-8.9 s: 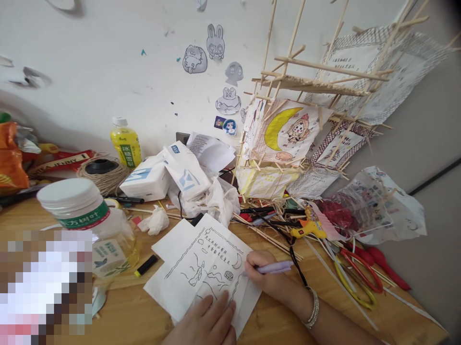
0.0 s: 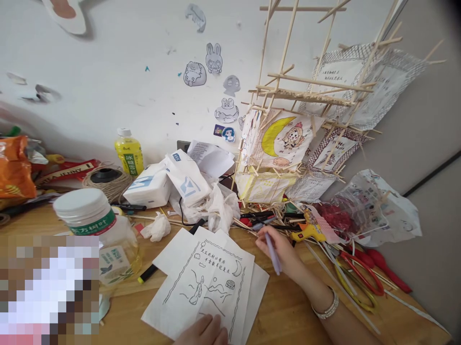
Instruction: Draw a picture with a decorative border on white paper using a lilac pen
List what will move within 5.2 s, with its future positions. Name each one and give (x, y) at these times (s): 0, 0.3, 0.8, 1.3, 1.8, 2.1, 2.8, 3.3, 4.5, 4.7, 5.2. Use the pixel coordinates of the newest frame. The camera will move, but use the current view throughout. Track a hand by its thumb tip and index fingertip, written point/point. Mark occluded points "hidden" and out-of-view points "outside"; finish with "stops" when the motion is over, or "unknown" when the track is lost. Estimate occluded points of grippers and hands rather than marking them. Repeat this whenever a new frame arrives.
lilac pen: (272, 253) (267, 262) (280, 247) (287, 265) (242, 256) (239, 261) stops
white paper with bordered drawing: (207, 289) (220, 284) (244, 256) (242, 257) (238, 257) stops
right hand: (257, 244)/(258, 239) (258, 245)/(253, 243) (274, 226)/(272, 221) (257, 250)/(252, 256) (214, 266)/(225, 271) (218, 266)/(230, 270) stops

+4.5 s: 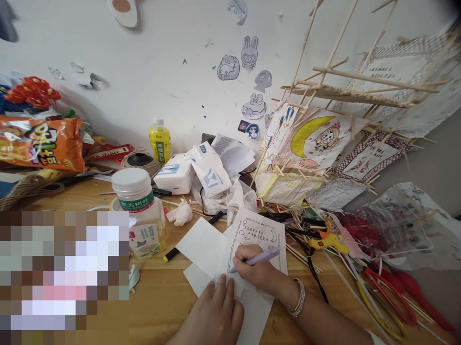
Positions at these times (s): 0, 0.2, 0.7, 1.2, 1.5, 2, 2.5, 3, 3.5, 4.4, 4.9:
lilac pen: (256, 260) (256, 259) (256, 260) (256, 258) (257, 258) (257, 259) (257, 258) (258, 255) (303, 252) (291, 245) (275, 239)
white paper with bordered drawing: (253, 254) (253, 254) (253, 255) (253, 255) (253, 254) (253, 254) (253, 254) (253, 255) (256, 252) (242, 250) (231, 241)
left hand: (236, 313)/(233, 304) (237, 314)/(233, 304) (237, 314)/(235, 303) (238, 316)/(234, 305) (238, 315)/(234, 305) (235, 313)/(233, 306) (237, 311)/(232, 306) (236, 309)/(233, 304) (232, 305)/(233, 304) (230, 300)/(231, 307) (240, 315)/(236, 321)
right hand: (234, 260)/(247, 268) (234, 261)/(248, 266) (234, 260)/(248, 266) (235, 259)/(248, 265) (235, 258)/(247, 266) (235, 258)/(248, 265) (236, 258)/(248, 265) (237, 255)/(247, 265) (274, 246)/(282, 258) (267, 228)/(264, 227) (262, 221)/(260, 220)

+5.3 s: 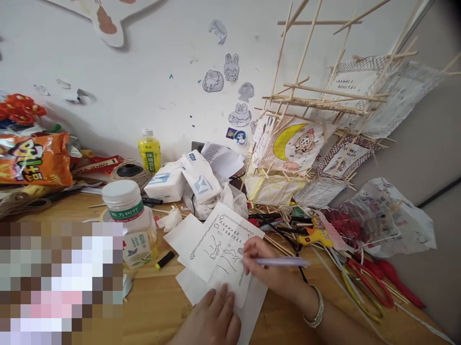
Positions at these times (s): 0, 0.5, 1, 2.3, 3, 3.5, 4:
lilac pen: (278, 262) (262, 270) stops
left hand: (237, 323)/(231, 323) (242, 332)/(232, 323) (242, 333)/(233, 323) (241, 334)/(234, 321) (242, 334)/(234, 322) (243, 335)/(235, 320) (240, 331)/(233, 323)
right hand: (246, 257)/(247, 259) (238, 274)/(251, 280) (237, 274)/(250, 281) (237, 278)/(250, 285) stops

